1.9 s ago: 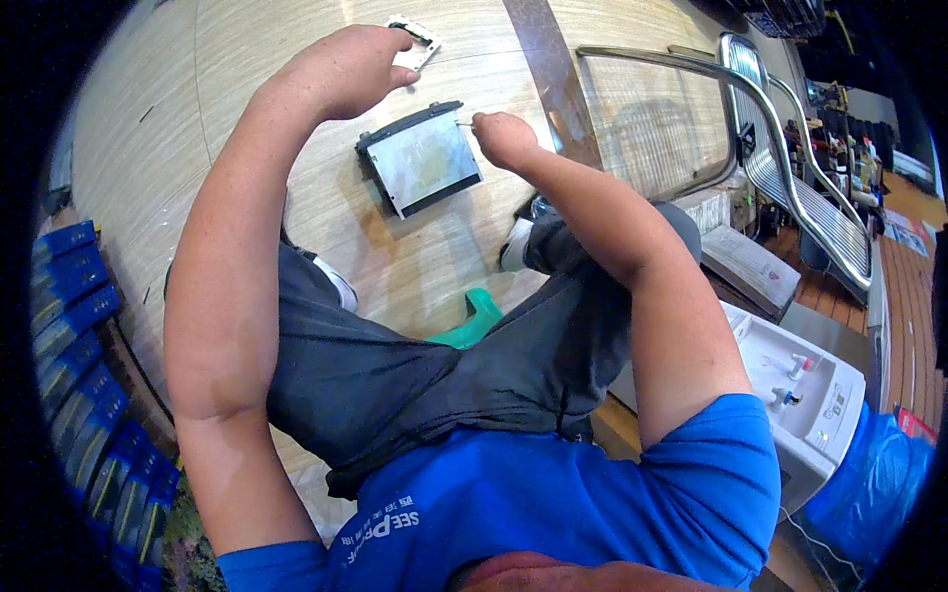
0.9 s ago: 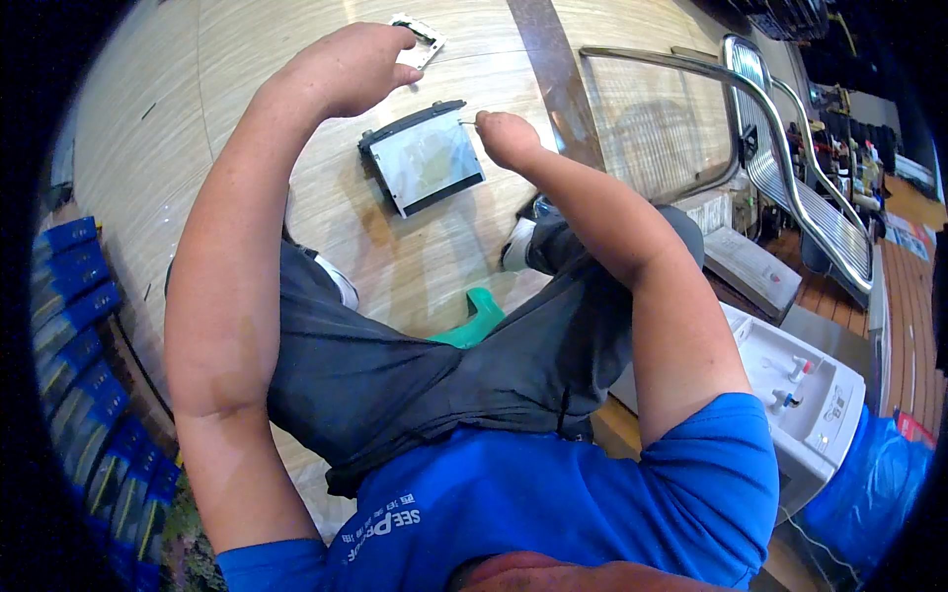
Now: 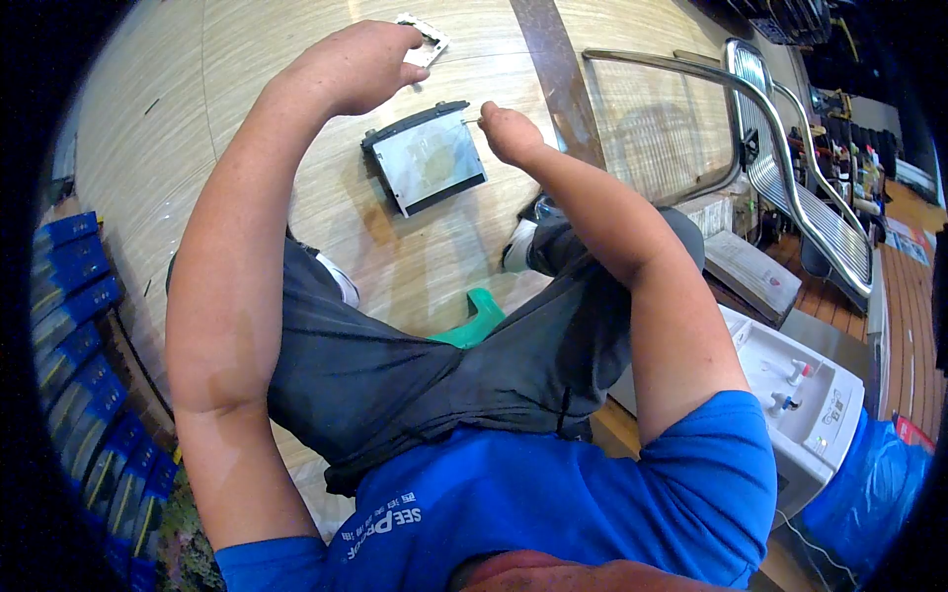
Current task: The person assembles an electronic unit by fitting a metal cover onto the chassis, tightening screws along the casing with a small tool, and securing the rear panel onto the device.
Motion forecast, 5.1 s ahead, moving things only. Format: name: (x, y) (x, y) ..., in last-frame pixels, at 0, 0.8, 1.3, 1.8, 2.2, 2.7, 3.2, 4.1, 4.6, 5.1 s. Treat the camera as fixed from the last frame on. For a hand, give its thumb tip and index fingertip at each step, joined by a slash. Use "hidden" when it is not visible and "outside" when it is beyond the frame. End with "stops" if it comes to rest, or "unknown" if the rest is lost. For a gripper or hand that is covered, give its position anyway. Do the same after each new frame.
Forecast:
right hand: (492, 124)/(493, 121) (491, 125)/(483, 119) (485, 124)/(481, 119) (478, 122)/(481, 118) (478, 115)/(486, 112) (478, 116)/(487, 108) (484, 118)/(488, 112) (482, 113)/(489, 107) stops

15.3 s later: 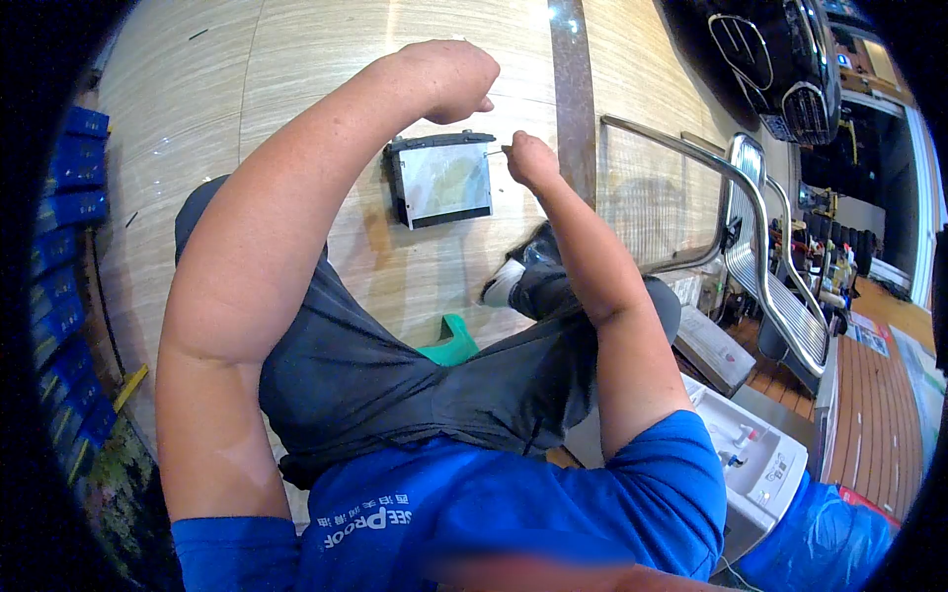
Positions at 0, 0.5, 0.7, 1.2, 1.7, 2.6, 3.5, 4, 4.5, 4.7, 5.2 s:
small screwdriver: (504, 149) (503, 150) (503, 152) (500, 151) (500, 163) (444, 213) (529, 155) (504, 151) (501, 152) (501, 153) (513, 152)
left hand: (480, 107)/(465, 89) (478, 108)/(464, 90) (479, 107)/(467, 91) (479, 106)/(471, 88) (479, 105)/(469, 86) (484, 121)/(456, 106) (470, 103)/(469, 81) (466, 104)/(443, 89) (468, 104)/(442, 89) (472, 106)/(446, 91) (463, 108)/(463, 87)
right hand: (504, 148)/(519, 148) (505, 149)/(520, 149) (501, 147)/(517, 149) (501, 148)/(519, 151) (498, 165)/(503, 160) (448, 226)/(462, 210) (537, 156)/(535, 153) (515, 156)/(513, 151) (512, 155)/(506, 150) (511, 156)/(504, 152) (512, 154)/(523, 159)

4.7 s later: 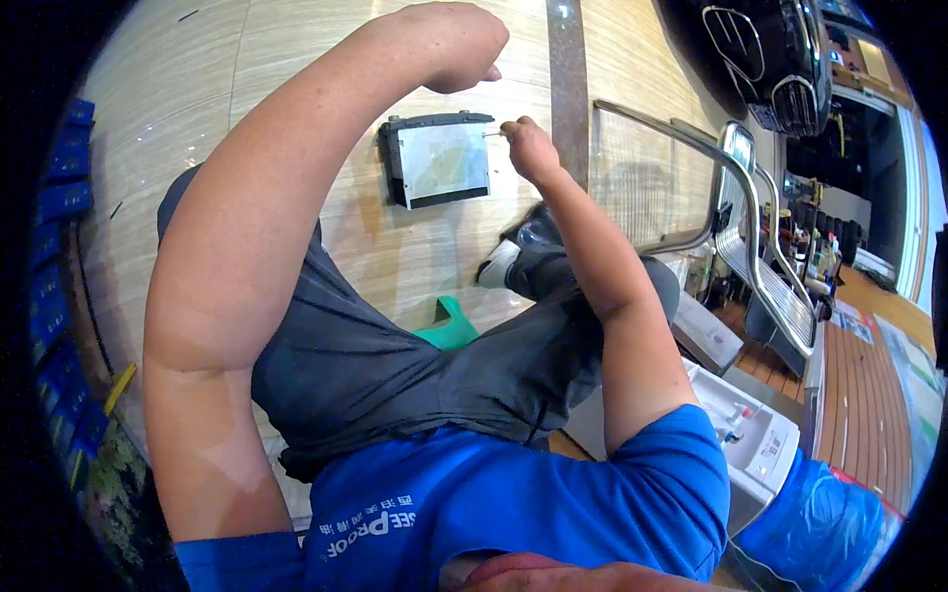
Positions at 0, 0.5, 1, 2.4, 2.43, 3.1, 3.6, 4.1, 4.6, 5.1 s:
small screwdriver: (502, 133) (512, 133) (505, 129) (509, 171) (508, 169) (496, 165) (499, 165) (518, 164) (560, 43) (559, 64)
left hand: (496, 81)/(466, 65) (481, 84)/(479, 64) (482, 90)/(458, 73) (469, 96)/(463, 71) (468, 97)/(463, 72) (467, 113)/(446, 96) (457, 118)/(436, 102) (459, 120)/(439, 103) (558, 53)/(545, 45) (556, 72)/(525, 82)
right hand: (512, 136)/(505, 132) (512, 134)/(522, 139) (512, 127)/(520, 126) (506, 179)/(510, 178) (505, 178)/(508, 177) (502, 171)/(503, 171) (498, 172)/(502, 173) (510, 178)/(514, 176) (562, 57)/(562, 55) (551, 87)/(559, 86)

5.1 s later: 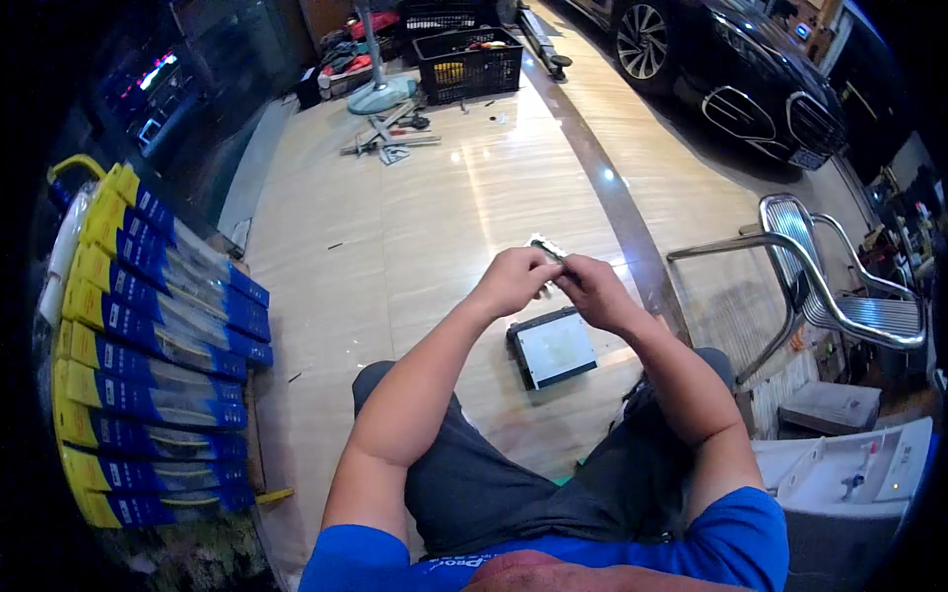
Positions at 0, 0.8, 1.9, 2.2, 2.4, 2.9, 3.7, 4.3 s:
small screwdriver: (557, 263) (581, 247) (519, 334) (517, 332) (517, 333) (517, 334) (544, 308) hidden
left hand: (558, 268)/(547, 280) (551, 243)/(548, 260) (465, 201)/(467, 214) (475, 201)/(477, 212) (474, 200)/(477, 211) (472, 203)/(475, 218) (471, 209)/(471, 219) (500, 272)/(488, 267)
right hand: (556, 278)/(562, 275) (570, 260)/(573, 256) (520, 340)/(525, 338) (521, 339)/(526, 337) (520, 340)/(525, 337) (519, 340)/(526, 341) (550, 321)/(555, 314) (538, 333)/(533, 332)

